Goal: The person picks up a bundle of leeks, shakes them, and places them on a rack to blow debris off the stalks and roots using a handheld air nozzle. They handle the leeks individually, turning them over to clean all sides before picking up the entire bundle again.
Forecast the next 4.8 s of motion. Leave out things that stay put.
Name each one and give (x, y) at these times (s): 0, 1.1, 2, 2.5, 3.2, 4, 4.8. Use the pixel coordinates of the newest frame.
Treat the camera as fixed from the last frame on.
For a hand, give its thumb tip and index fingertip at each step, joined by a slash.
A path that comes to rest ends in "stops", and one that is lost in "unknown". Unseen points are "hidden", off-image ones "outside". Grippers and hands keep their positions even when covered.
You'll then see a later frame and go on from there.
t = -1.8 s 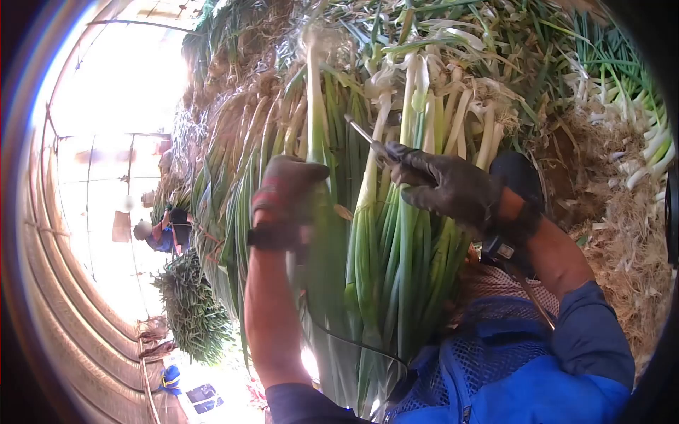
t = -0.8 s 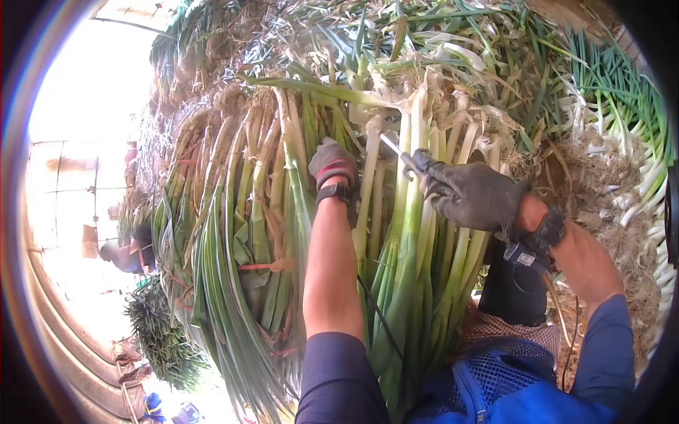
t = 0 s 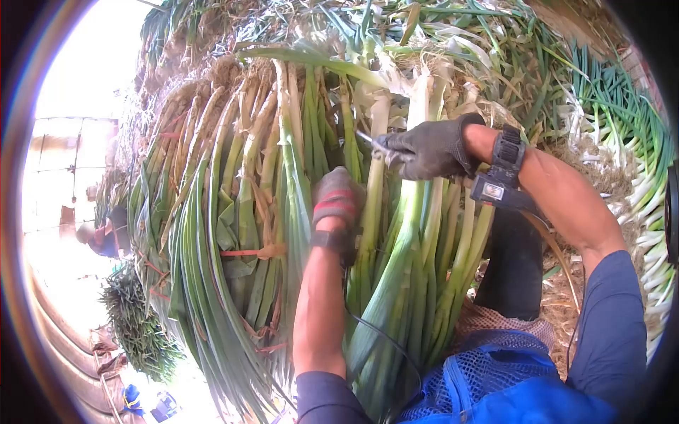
metal air nozzle gun: (384, 148) (381, 110) (388, 124) (374, 175) (336, 212) (319, 89) (431, 175)
slender yellow-green leek: (352, 159) (364, 180) (398, 214) hidden hidden hidden hidden
leek with long green leaves: (287, 143) (287, 143) (287, 143) (287, 143) (303, 154) (310, 156) (378, 194)
left hand: (365, 187)/(346, 184) (373, 219)/(360, 221) (404, 271)/(393, 271) (356, 249)/(346, 241) (338, 213)/(330, 208) (329, 194)/(297, 182) (402, 257)/(382, 255)
right hand: (405, 171)/(387, 146) (402, 134)/(386, 106) (400, 142)/(394, 129) (406, 209)/(385, 167) (354, 234)/(341, 196) (321, 109)/(316, 98) (457, 224)/(440, 183)

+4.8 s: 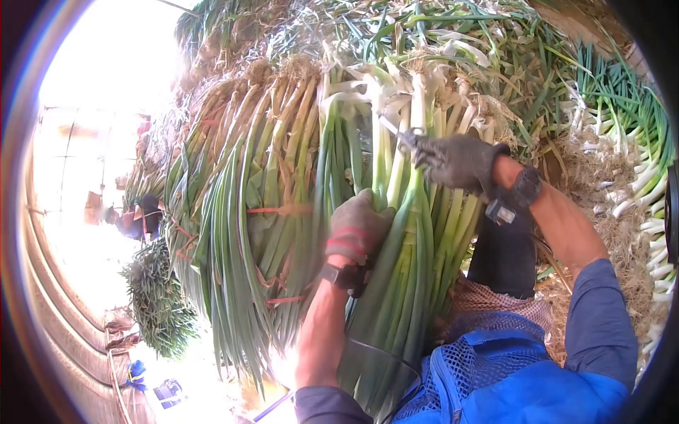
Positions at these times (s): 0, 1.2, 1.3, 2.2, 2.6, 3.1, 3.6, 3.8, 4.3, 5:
metal air nozzle gun: (407, 139) (383, 129) (377, 138) (352, 92) (388, 149) (385, 129) (394, 159) (373, 112) (375, 115) (349, 200)
thin curved leek: hidden (345, 138) (345, 138) (354, 134) (362, 150) (363, 154) (358, 156) (359, 156) (369, 150) hidden
straight pale leek: hidden (328, 150) (328, 150) (328, 150) (328, 150) (328, 150) (328, 150) (328, 150) (328, 150) (319, 171)
left hand: (390, 210)/(374, 209) (350, 240)/(343, 237) (345, 228)/(337, 225) (366, 166)/(353, 161) (368, 182)/(357, 173) (371, 188)/(359, 179) (369, 185)/(349, 173) (369, 186)/(353, 175) (381, 189)/(367, 172) (329, 194)/(323, 195)
right hand: (430, 176)/(418, 148) (403, 158)/(392, 134) (400, 161)/(384, 136) (367, 114)/(357, 95) (410, 168)/(391, 145) (400, 149)/(385, 128) (421, 175)/(395, 152) (390, 132)/(376, 114) (394, 138)/(380, 118) (375, 216)/(356, 194)

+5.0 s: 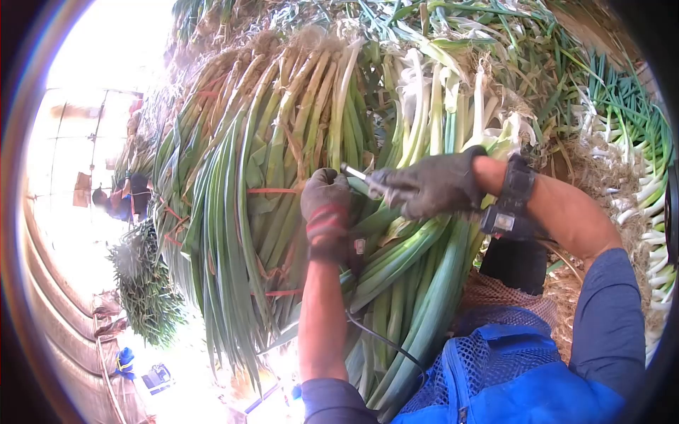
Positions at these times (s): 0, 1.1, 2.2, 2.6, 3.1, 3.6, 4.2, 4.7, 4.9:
metal air nozzle gun: (376, 183) (439, 145) (408, 130) (370, 127) (386, 125) (379, 71) (381, 83) (389, 100) (397, 138)
straight pale leek: (335, 148) (413, 165) (404, 177) (404, 177) (404, 177) (404, 177) (404, 177) hidden hidden
slim green leek: hidden hidden (353, 108) (350, 101) (364, 108) (361, 110) (363, 123) (365, 139) (368, 138)
left hand: (344, 175)/(336, 175) (401, 202)/(397, 177) (262, 22)/(268, 6) (356, 136)/(354, 136) (374, 135)/(355, 131) (377, 137)/(359, 131) (377, 158)/(358, 159) (388, 166)/(368, 164) (393, 167)/(374, 164)
right hand: (407, 203)/(381, 176) (464, 191)/(444, 151) (435, 166)/(419, 139) (388, 146)/(376, 121) (401, 144)/(390, 120) (392, 92)/(387, 87) (388, 106)/(382, 92) (400, 125)/(392, 102) (417, 160)/(401, 128)

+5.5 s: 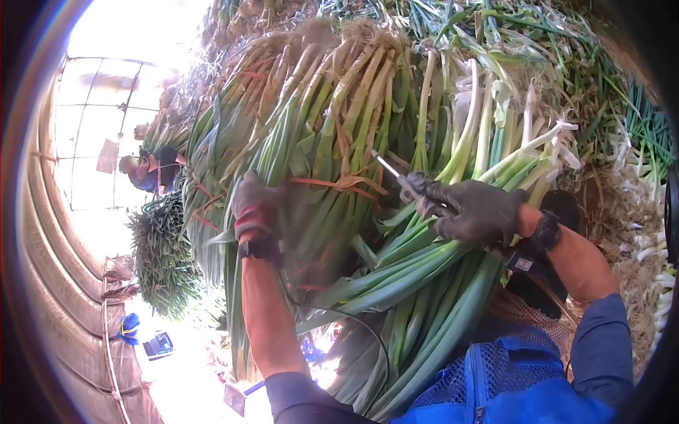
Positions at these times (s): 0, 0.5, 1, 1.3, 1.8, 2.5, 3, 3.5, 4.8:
metal air nozzle gun: (410, 183) (402, 190) (377, 142) (398, 97) (371, 179) (343, 87) (375, 160) (444, 186) (373, 232)
white-stemmed leafy leek: (286, 117) (322, 157) (326, 149) (327, 141) (327, 164) (326, 149) (324, 163) (424, 214) (401, 217)
leek with tan outer skin: (276, 122) (305, 144) (309, 139) (309, 139) (309, 139) (309, 139) (309, 139) (309, 139) (321, 204)
left hand: (285, 185)/(260, 181) (327, 247)/(289, 222) (338, 210)/(325, 199) (330, 195)/(305, 172) (339, 192)/(310, 175) (337, 189)/(316, 174) (333, 195)/(310, 176) (406, 258)/(398, 233) (331, 234)/(319, 230)
right hand: (437, 222)/(420, 183) (437, 231)/(410, 184) (379, 171)/(371, 144) (389, 123)/(384, 105) (380, 216)/(365, 195) (346, 110)/(340, 97) (392, 185)/(374, 153) (469, 234)/(448, 192) (403, 277)/(377, 231)

